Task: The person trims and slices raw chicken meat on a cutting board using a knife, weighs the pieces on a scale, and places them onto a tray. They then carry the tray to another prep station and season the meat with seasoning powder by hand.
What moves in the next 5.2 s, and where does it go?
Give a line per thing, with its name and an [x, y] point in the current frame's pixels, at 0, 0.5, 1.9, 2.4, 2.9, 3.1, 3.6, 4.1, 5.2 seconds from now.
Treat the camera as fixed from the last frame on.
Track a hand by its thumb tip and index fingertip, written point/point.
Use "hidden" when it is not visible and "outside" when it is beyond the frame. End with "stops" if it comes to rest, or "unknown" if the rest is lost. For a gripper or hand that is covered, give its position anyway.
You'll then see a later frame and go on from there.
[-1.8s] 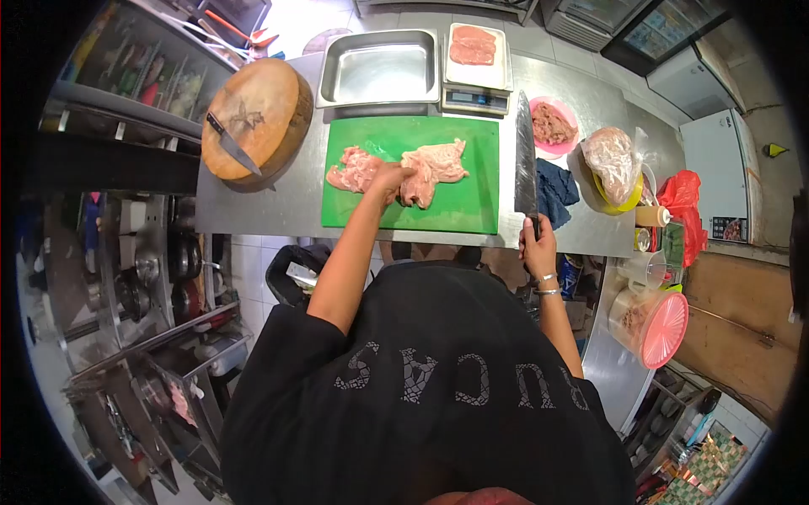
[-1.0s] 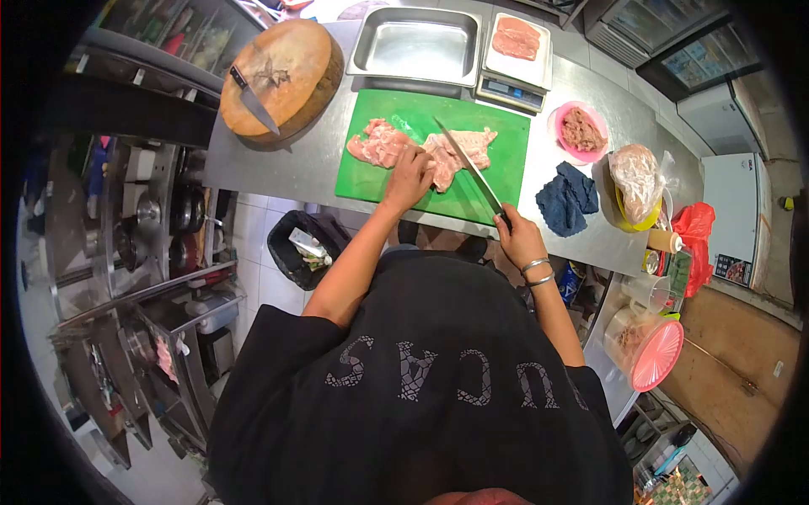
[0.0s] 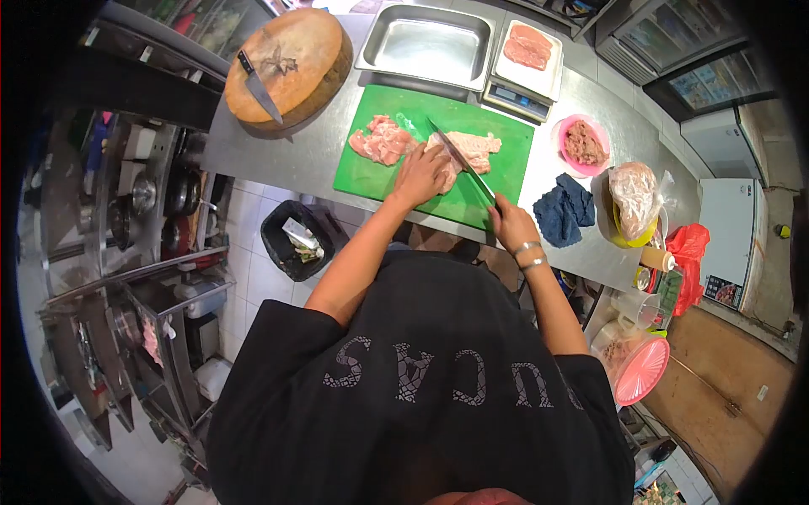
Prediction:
long black-handled knife: [466, 168] [492, 218] [491, 232] [512, 210] [478, 177] [478, 165] [530, 185] [509, 203] [462, 211]
small white chicken scrap: hidden hidden hidden [449, 163] [304, 225] [274, 233] hidden hidden hidden
left hand: [444, 175]/[448, 157] [443, 175]/[445, 157] [452, 162]/[447, 145] [455, 180]/[459, 177] [310, 230]/[305, 220] [281, 236]/[265, 219] [429, 176]/[447, 167] [426, 167]/[438, 165] [428, 173]/[422, 167]
right hand: [493, 209]/[498, 198] [514, 270]/[520, 255] [514, 287]/[517, 269] [524, 267]/[532, 255] [496, 234]/[502, 220] [495, 226]/[503, 211] [521, 249]/[531, 240] [509, 259]/[515, 260] [480, 246]/[485, 252]

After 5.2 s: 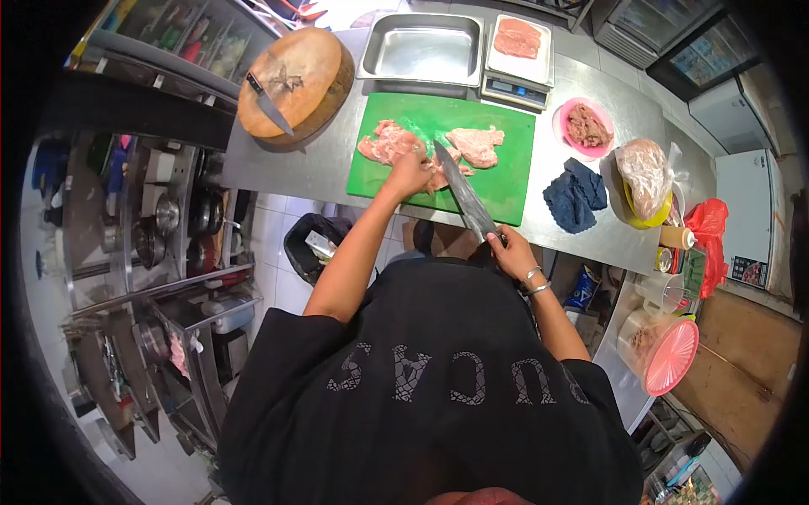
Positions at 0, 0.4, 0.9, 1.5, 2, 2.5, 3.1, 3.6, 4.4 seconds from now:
long black-handled knife: [470, 202] [447, 178] [470, 212] [551, 274] [574, 287] [539, 199] [477, 154] [539, 241] [593, 282]
pale raw chicken fillet: [477, 145] [477, 145] [477, 145] [487, 146] [483, 155] [495, 159] stops
small strip of raw chicken: hidden hidden hidden hidden hidden [473, 150] [472, 163] [410, 128] [416, 126]
left hand: [434, 168]/[428, 164] [446, 180]/[441, 180] [394, 149]/[388, 144] [488, 147]/[487, 124] [491, 161]/[489, 146] [482, 158]/[484, 146] [469, 156]/[466, 156] [413, 130]/[409, 117] [491, 168]/[499, 164]
right hand: [490, 235]/[497, 241] [468, 210]/[475, 212] [494, 253]/[501, 251] [544, 303]/[541, 311] [557, 318]/[548, 329] [532, 243]/[534, 249] [495, 194]/[500, 196] [542, 280]/[542, 287] [574, 304]/[564, 316]

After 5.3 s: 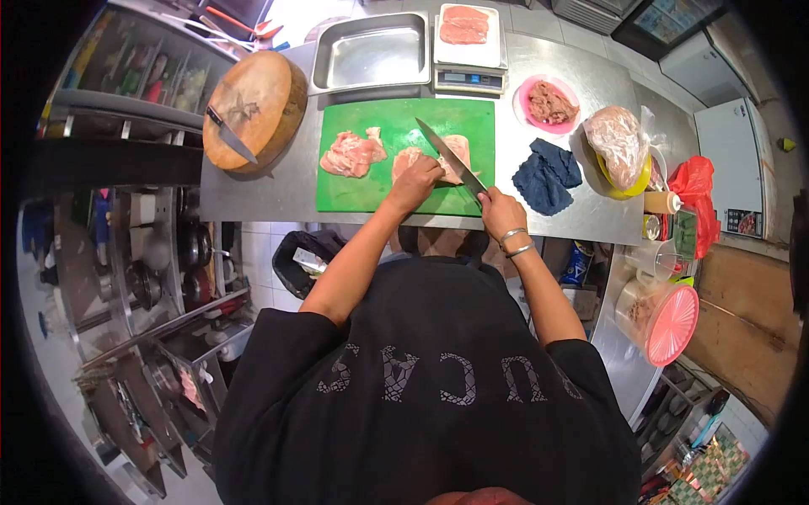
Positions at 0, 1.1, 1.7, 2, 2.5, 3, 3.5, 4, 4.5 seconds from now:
long black-handled knife: [455, 163] [505, 213] [524, 206] [531, 217] [484, 188] [500, 191] [514, 214] [511, 210] [513, 204]
pink triangular raw chicken piece: [407, 165] [407, 165] [407, 165] [407, 165] [407, 165] [407, 168] [395, 148] [392, 139] [392, 139]
left hand: [437, 179]/[442, 175] [398, 173]/[399, 166] [456, 154]/[460, 136] [464, 162]/[466, 149] [403, 158]/[382, 145] [424, 175]/[407, 165] [389, 131]/[382, 121] [440, 166]/[425, 153] [452, 159]/[455, 149]
right hand: [482, 195]/[490, 201] [530, 251]/[541, 261] [535, 251]/[541, 259] [534, 258]/[538, 271] [504, 221]/[509, 237] [510, 219]/[515, 229] [516, 237]/[514, 255] [514, 231]/[514, 246] [518, 223]/[513, 243]

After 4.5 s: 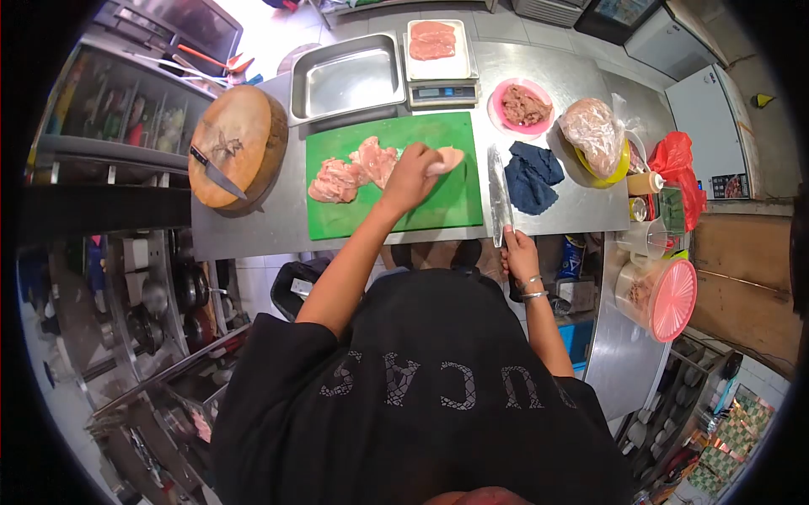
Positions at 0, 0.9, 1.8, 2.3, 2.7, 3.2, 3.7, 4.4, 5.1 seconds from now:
long black-handled knife: [501, 208] [505, 200] [489, 198] [468, 200] [457, 189] [504, 241] [516, 212] [499, 205] [477, 247]
pale raw chicken fillet: [441, 160] [437, 173] [431, 182] [434, 180] [434, 181] [433, 178] [433, 186] [433, 185] [441, 194]
left hand: [437, 174]/[438, 163] [436, 177]/[423, 173] [423, 212]/[423, 192] [446, 209]/[442, 181] [449, 207]/[445, 181] [452, 175]/[442, 167] [425, 166]/[418, 165] [436, 191]/[420, 192] [420, 214]/[414, 190]
right hand: [507, 227]/[506, 246] [505, 227]/[504, 232] [495, 229]/[503, 230] [495, 236]/[499, 235] [488, 226]/[489, 222] [536, 277]/[539, 276] [535, 252]/[540, 255] [502, 240]/[505, 246] [479, 263]/[474, 280]

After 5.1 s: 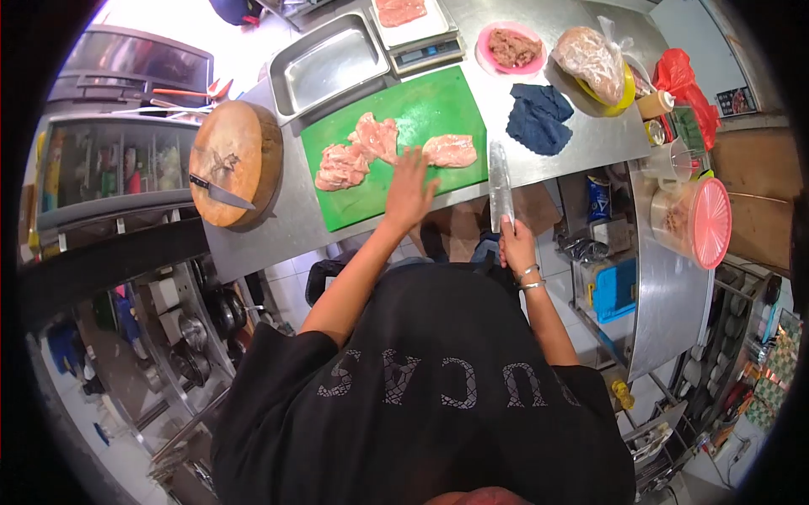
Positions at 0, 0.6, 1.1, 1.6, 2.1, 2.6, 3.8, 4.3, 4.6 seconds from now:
long black-handled knife: [501, 199] [476, 198] [469, 184] [456, 176] [444, 171] [459, 229] [508, 151] [534, 158] [516, 164]
pale raw chicken fillet: [450, 151] [447, 152] [447, 152] [447, 151] [447, 151] [447, 150] [447, 152] [453, 117] [440, 145]
left hand: [433, 178]/[420, 154] [465, 185]/[449, 146] stops
right hand: [507, 216]/[506, 235] [488, 229]/[492, 245] [480, 216]/[487, 231] [466, 205]/[474, 215] [456, 203]/[464, 216] [477, 249]/[491, 258] [525, 192]/[531, 198] [544, 206]/[546, 213] [529, 208]/[533, 213]

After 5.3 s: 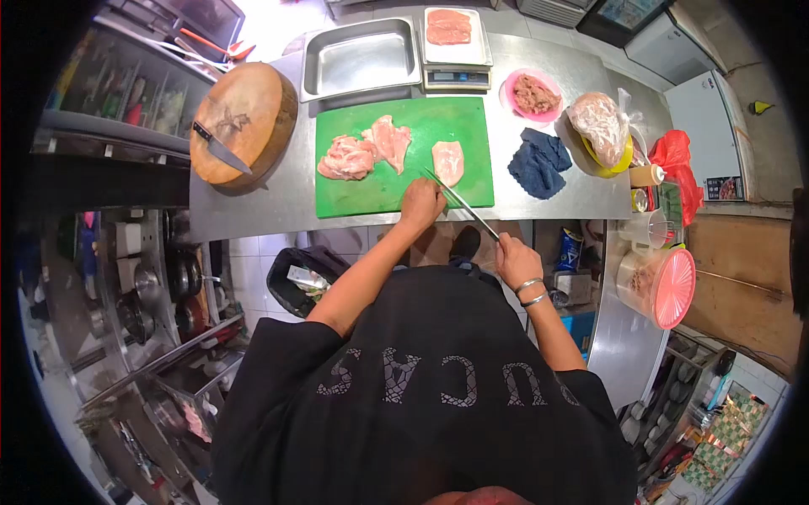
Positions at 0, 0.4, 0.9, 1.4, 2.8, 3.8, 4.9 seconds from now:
long black-handled knife: [468, 210] [472, 211] [505, 207] [530, 204] [552, 224] [556, 232] [527, 201]
pale raw chicken fillet: [447, 163] [448, 163] [449, 162] [451, 159] [456, 45] [462, 43] [472, 39]
left hand: [440, 193]/[435, 192] [441, 194]/[436, 193] [361, 165]/[358, 157] [455, 172]/[435, 176] [467, 72]/[464, 46] [477, 42]/[469, 21] [462, 47]/[453, 27]
right hand: [500, 246]/[505, 245] [506, 244]/[511, 243] [525, 256]/[530, 259] [536, 255]/[538, 257] [547, 270]/[547, 277] [552, 279]/[551, 286] [540, 245]/[543, 242]

